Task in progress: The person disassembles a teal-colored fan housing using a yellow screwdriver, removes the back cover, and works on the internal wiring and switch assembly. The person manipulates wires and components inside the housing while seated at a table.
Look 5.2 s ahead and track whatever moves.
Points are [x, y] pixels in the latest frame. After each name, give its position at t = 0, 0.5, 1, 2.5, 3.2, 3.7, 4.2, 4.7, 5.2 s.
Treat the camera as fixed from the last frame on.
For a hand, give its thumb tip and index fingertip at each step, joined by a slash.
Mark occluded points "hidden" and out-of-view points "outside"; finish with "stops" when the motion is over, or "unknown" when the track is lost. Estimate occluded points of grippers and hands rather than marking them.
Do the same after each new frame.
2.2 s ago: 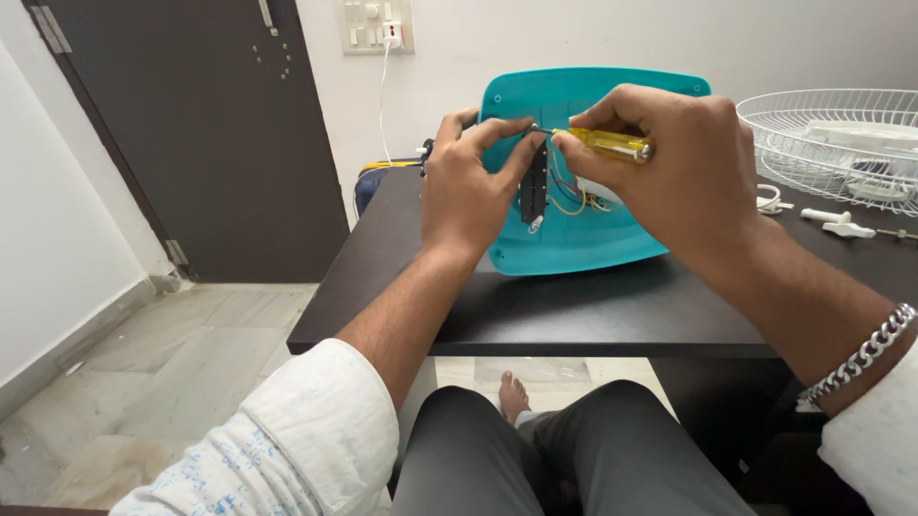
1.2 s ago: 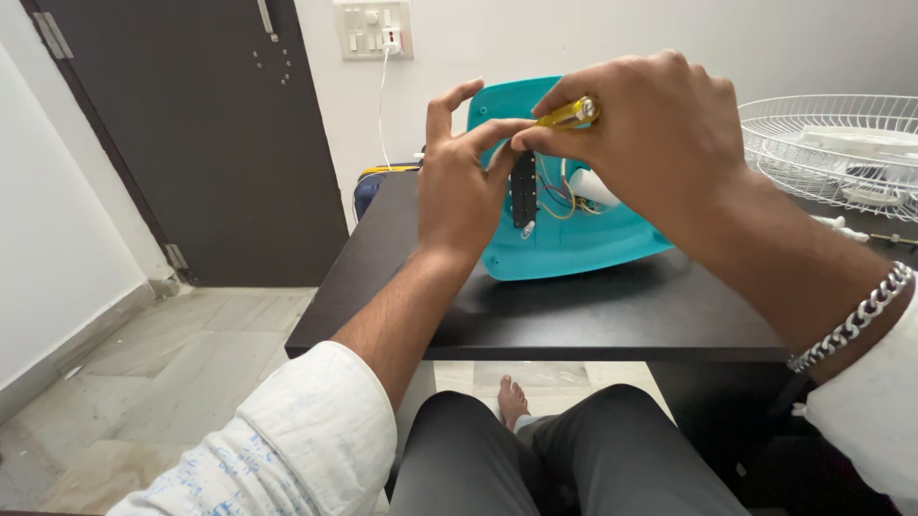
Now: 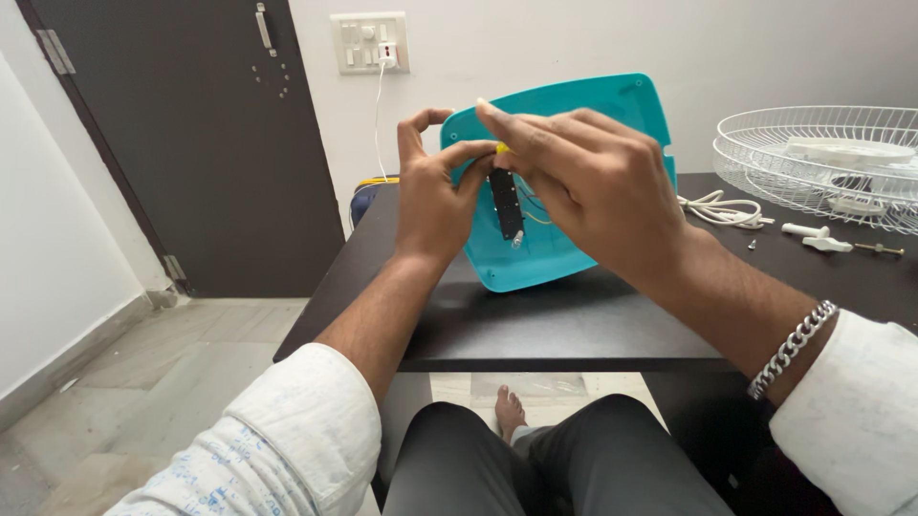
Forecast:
yellow screwdriver: [505, 148] [523, 148] [536, 134] [526, 142] [524, 155] [528, 153] [515, 142] [519, 153] [531, 156]
left hand: [490, 158]/[496, 146] [499, 161]/[502, 146] [502, 160]/[503, 147] [506, 164]/[507, 149] stops
right hand: [500, 162]/[484, 106] [509, 166]/[500, 105] [519, 167]/[519, 96] [521, 159]/[504, 98] [518, 163]/[523, 137] [546, 147]/[528, 124] [524, 152]/[506, 118] [515, 166]/[520, 130] [530, 173]/[531, 129]

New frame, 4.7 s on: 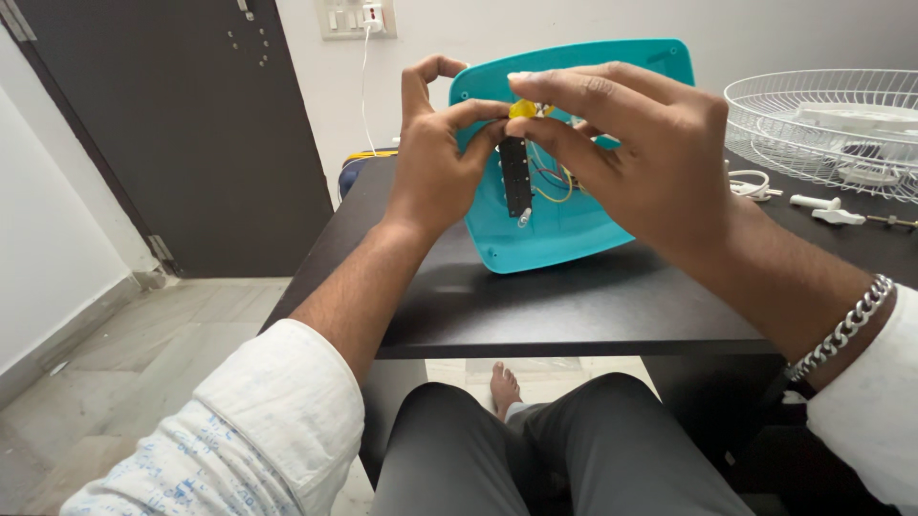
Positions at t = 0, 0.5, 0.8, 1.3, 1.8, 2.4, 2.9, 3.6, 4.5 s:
yellow screwdriver: [526, 110] [540, 114] [538, 116] [537, 89] [533, 114] [532, 119] [531, 123] [532, 114] [517, 93]
right hand: [521, 126]/[528, 82] [539, 135]/[542, 81] [536, 135]/[544, 85] [546, 96]/[536, 47] [537, 139]/[523, 74] [535, 132]/[496, 95] [519, 142]/[520, 97] [534, 128]/[524, 81] [521, 99]/[504, 38]

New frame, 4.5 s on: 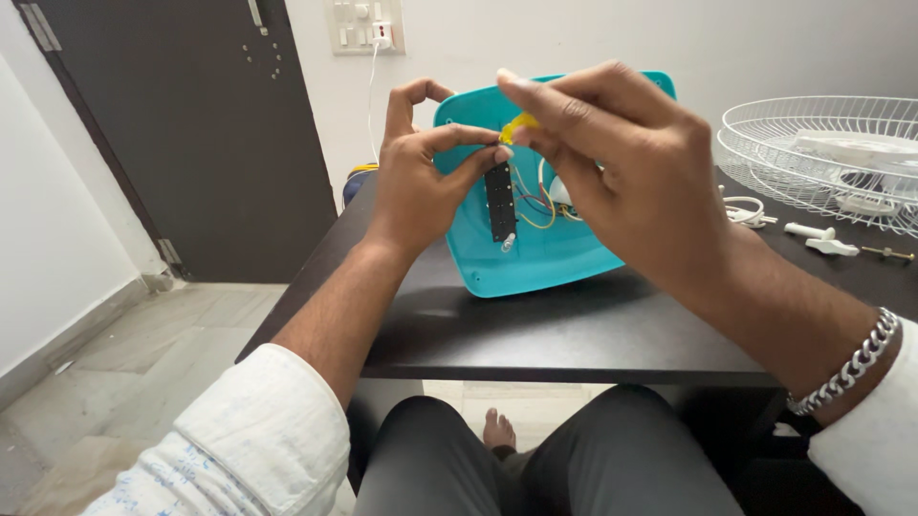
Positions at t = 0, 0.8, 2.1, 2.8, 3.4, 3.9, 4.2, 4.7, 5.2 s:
yellow screwdriver: [518, 126] [532, 122] [517, 128] [518, 148] [517, 146] [510, 130] [514, 141] [527, 136] [537, 125]
right hand: [522, 132]/[505, 75] [520, 137]/[503, 76] [516, 147]/[493, 91] [525, 157]/[514, 123] [513, 175]/[506, 122] [528, 133]/[482, 66] [503, 160]/[485, 99] [539, 159]/[511, 90] [533, 135]/[520, 89]

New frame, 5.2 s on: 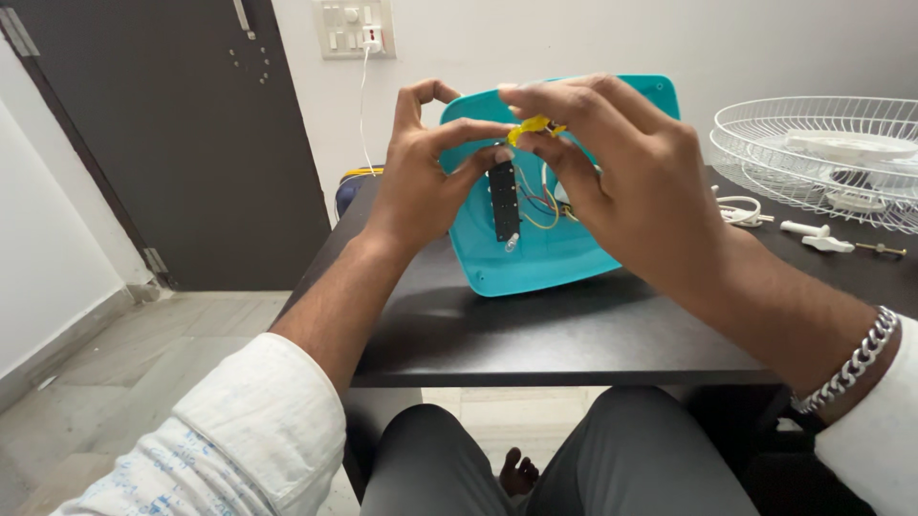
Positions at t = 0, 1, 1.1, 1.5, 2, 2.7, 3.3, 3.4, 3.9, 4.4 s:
yellow screwdriver: [534, 128] [511, 135] [511, 143] [526, 133] [532, 126] [525, 134] [536, 131] [534, 133] [537, 136] [534, 127]
right hand: [529, 137]/[516, 92] [519, 157]/[484, 99] [499, 160]/[477, 103] [522, 148]/[500, 100] [522, 137]/[515, 86] [532, 143]/[512, 102] [540, 139]/[521, 89] [544, 146]/[523, 98] [533, 147]/[519, 107] [523, 147]/[531, 81]

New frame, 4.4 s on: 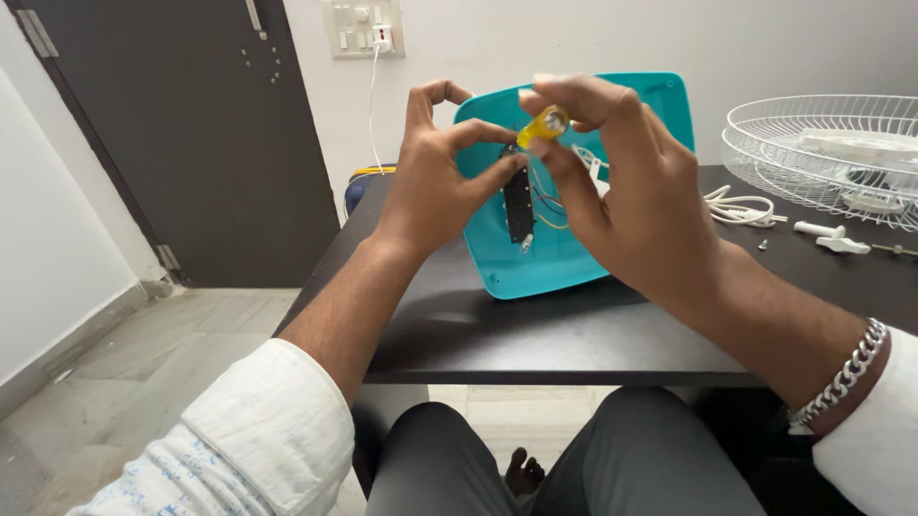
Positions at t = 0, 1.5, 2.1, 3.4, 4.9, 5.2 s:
yellow screwdriver: [542, 126] [726, 158] [824, 193] [745, 185] [731, 208] [799, 158]
teal fan base housing: [575, 185] [551, 176] stops
left hand: [520, 166]/[510, 141] [637, 155]/[646, 136] [780, 212]/[771, 174] [681, 193]/[678, 177] [639, 199]/[638, 179] [625, 179]/[624, 158]
right hand: [531, 146]/[539, 80] [664, 162]/[641, 156] [772, 210]/[766, 217] [745, 210]/[717, 197] [730, 224]/[723, 207] [772, 183]/[770, 177]

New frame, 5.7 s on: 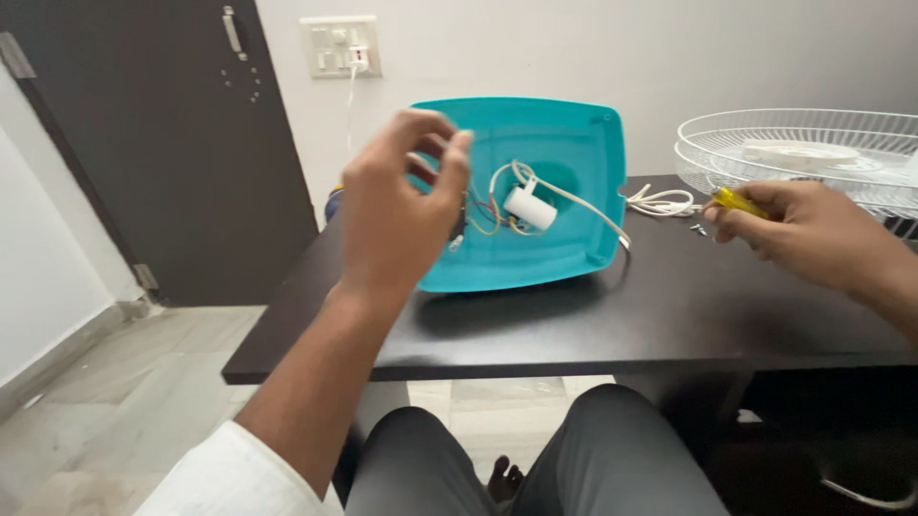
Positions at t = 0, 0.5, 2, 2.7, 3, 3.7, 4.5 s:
yellow screwdriver: [742, 205] [576, 214] [512, 274] [488, 285] [488, 279] [488, 263] [516, 276]
teal fan base housing: [514, 195] [514, 195] [532, 197] [538, 198] stops
left hand: [464, 146]/[449, 135] [456, 253]/[450, 202] [479, 253]/[477, 241] [482, 260]/[484, 243] [480, 259]/[483, 243] [485, 255]/[468, 229] [486, 257]/[480, 238]
right hand: [710, 218]/[719, 225] [564, 217]/[566, 224] [496, 285]/[485, 252] [498, 301]/[472, 299] [498, 298]/[485, 290] [499, 297]/[493, 275] [491, 296]/[491, 264]

